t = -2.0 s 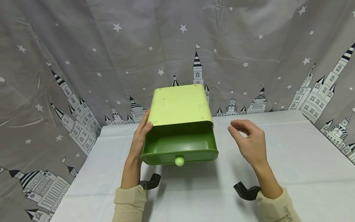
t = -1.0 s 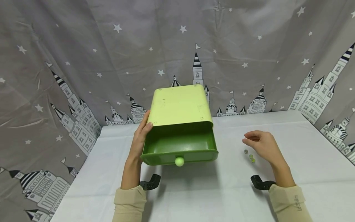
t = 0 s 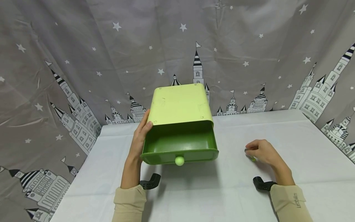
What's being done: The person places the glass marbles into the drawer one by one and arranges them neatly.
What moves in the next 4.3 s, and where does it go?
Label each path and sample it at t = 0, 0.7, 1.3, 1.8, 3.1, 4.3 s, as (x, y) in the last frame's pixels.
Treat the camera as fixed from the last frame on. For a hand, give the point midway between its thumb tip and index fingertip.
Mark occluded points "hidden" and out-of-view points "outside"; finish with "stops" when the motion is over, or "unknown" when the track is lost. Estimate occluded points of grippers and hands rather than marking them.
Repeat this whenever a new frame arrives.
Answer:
dark grey glass marble: (246, 150) (246, 150) (246, 150) (245, 150) (244, 141) (238, 129)
right hand: (239, 151) (239, 151) (239, 150) (238, 150) (235, 142) (230, 131)

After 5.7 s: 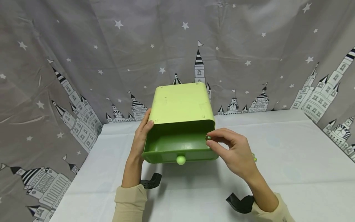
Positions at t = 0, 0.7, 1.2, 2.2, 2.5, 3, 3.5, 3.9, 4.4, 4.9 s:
right hand: (201, 140) (201, 140) (202, 140) (210, 135) (214, 133) (229, 130) (243, 129) (245, 135) (244, 144) (244, 152)

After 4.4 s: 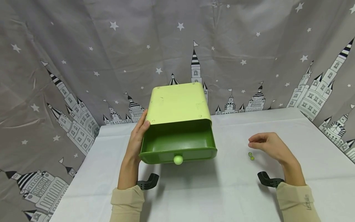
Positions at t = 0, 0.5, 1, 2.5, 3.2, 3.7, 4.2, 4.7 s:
green glass marble: (250, 154) (250, 154) (250, 154) (245, 152) (245, 152) (244, 150) (249, 141) (253, 129)
right hand: (241, 143) (242, 151) (242, 154) (237, 153) (237, 153) (237, 152) (241, 142) (245, 131)

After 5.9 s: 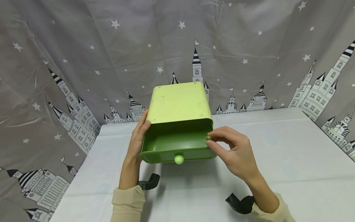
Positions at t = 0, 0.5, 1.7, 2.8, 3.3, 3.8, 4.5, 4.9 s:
right hand: (202, 140) (200, 141) (200, 141) (237, 130) (245, 129) (246, 136) (240, 149) (241, 155)

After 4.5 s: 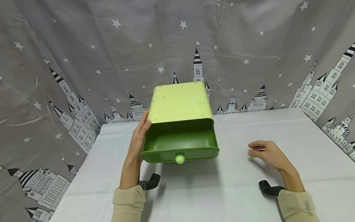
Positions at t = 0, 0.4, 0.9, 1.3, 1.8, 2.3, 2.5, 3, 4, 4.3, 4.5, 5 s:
yellow-green glass marble: (251, 158) hidden hidden hidden (252, 156) (251, 154) (251, 155) (251, 154) (251, 147) (251, 144) (251, 141) (253, 136)
right hand: (240, 149) (241, 155) (242, 156) (242, 158) (243, 156) (243, 155) (243, 155) (242, 155) (242, 152) (242, 145) (242, 141) (244, 137)

